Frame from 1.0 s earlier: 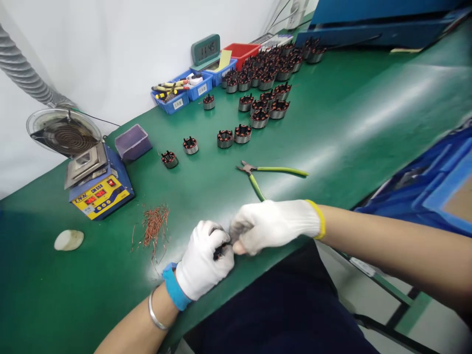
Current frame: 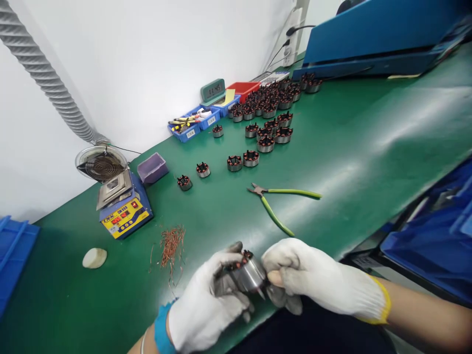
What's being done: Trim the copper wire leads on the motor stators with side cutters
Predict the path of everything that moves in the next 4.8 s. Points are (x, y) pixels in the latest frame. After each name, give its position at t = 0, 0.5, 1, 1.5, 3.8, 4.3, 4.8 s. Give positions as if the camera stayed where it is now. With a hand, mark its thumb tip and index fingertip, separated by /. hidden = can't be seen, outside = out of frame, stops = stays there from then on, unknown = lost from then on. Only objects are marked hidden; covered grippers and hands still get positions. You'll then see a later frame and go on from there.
green-handled side cutters: (264, 194) (264, 194) (264, 194) (264, 194) (260, 263) (254, 258) (253, 253)
copper-wound motor stator: (249, 274) (249, 292) (266, 300) (245, 286) (219, 253) (219, 255) (211, 262)
left hand: (253, 297)/(247, 270) (217, 275)/(243, 278) outside/(268, 329) (253, 289)/(250, 263) (222, 248)/(224, 252) (222, 248)/(226, 254) (188, 238)/(194, 228)
right hand: (264, 283)/(282, 297) (272, 298)/(300, 313) (287, 305)/(304, 315) (259, 271)/(271, 294) (280, 291)/(245, 257) (273, 286)/(245, 260) unknown

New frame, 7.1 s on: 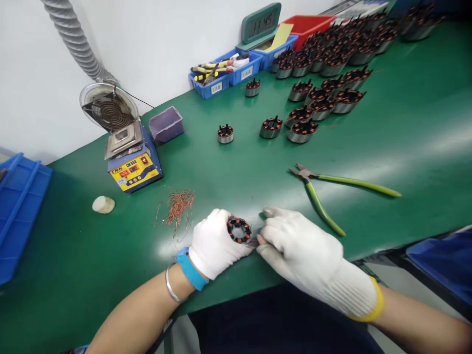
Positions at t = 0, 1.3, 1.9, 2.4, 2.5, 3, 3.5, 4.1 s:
copper-wound motor stator: (238, 230) (239, 232) (239, 232) (245, 240) (245, 242) (247, 242) (247, 245) (247, 240)
left hand: (254, 237)/(234, 226) (248, 246)/(220, 189) (245, 244)/(223, 190) (251, 242)/(252, 236) (251, 242)/(254, 238) (250, 241)/(253, 235) (252, 239)/(259, 241) (250, 249)/(250, 225)
right hand: (261, 237)/(267, 245) (261, 211)/(263, 213) (257, 233)/(252, 232) (266, 239)/(273, 251) (268, 240)/(274, 251) (272, 241)/(276, 251) (290, 246)/(289, 256) (264, 242)/(269, 252)

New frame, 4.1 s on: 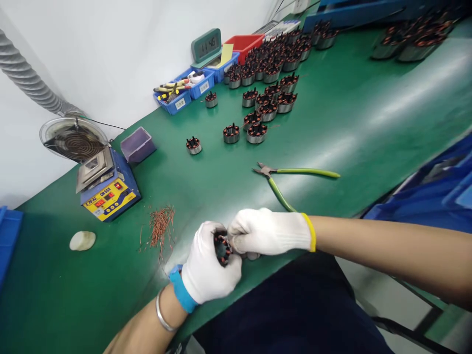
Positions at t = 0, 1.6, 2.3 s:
copper-wound motor stator: (223, 248) (235, 284) (238, 283)
left hand: (230, 254)/(226, 231) (218, 264)/(229, 253) (250, 314)/(231, 234)
right hand: (238, 246)/(245, 254) (257, 283)/(280, 292) (240, 266)/(264, 273)

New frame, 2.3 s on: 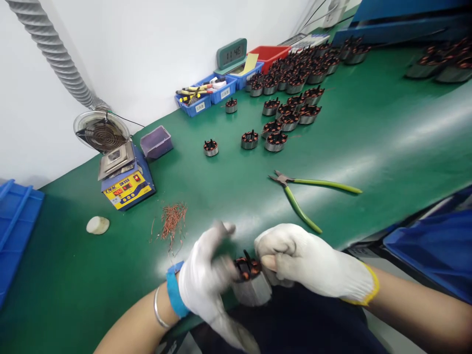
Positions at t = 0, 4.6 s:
green-handled side cutters: (288, 183) (304, 178)
copper-wound motor stator: (251, 280) (287, 155)
left hand: (262, 311)/(246, 234) (229, 148)/(195, 136)
right hand: (255, 264)/(278, 275) (300, 191)/(291, 176)

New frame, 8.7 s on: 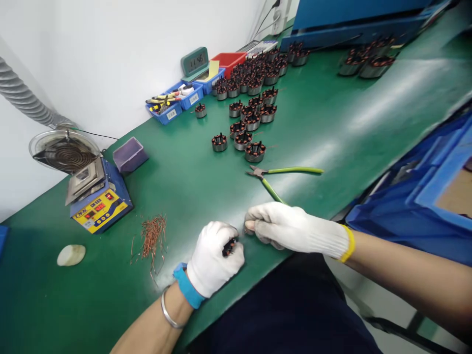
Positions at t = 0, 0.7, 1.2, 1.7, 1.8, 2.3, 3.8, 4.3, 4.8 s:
green-handled side cutters: (264, 175) (264, 175) (264, 175) (264, 175) (264, 175) (264, 175) hidden hidden (242, 235)
copper-wound motor stator: (229, 246) (228, 246) (239, 254) (254, 265) (243, 271) (250, 272) (208, 235) stops
right hand: (246, 224)/(256, 235) (236, 251)/(250, 253) unknown

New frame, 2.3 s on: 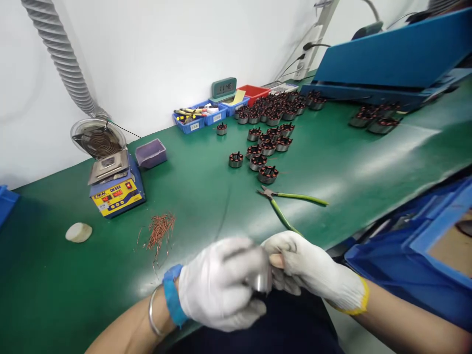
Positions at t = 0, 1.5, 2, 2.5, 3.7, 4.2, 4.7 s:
green-handled side cutters: (273, 196) hidden hidden (248, 245) hidden hidden (242, 223)
copper-wound motor stator: (260, 272) (216, 238) (216, 238) (217, 236) hidden hidden (270, 174)
left hand: (263, 309)/(264, 293) (220, 238)/(223, 242) (222, 233)/(223, 241) (223, 233)/(224, 237) unknown

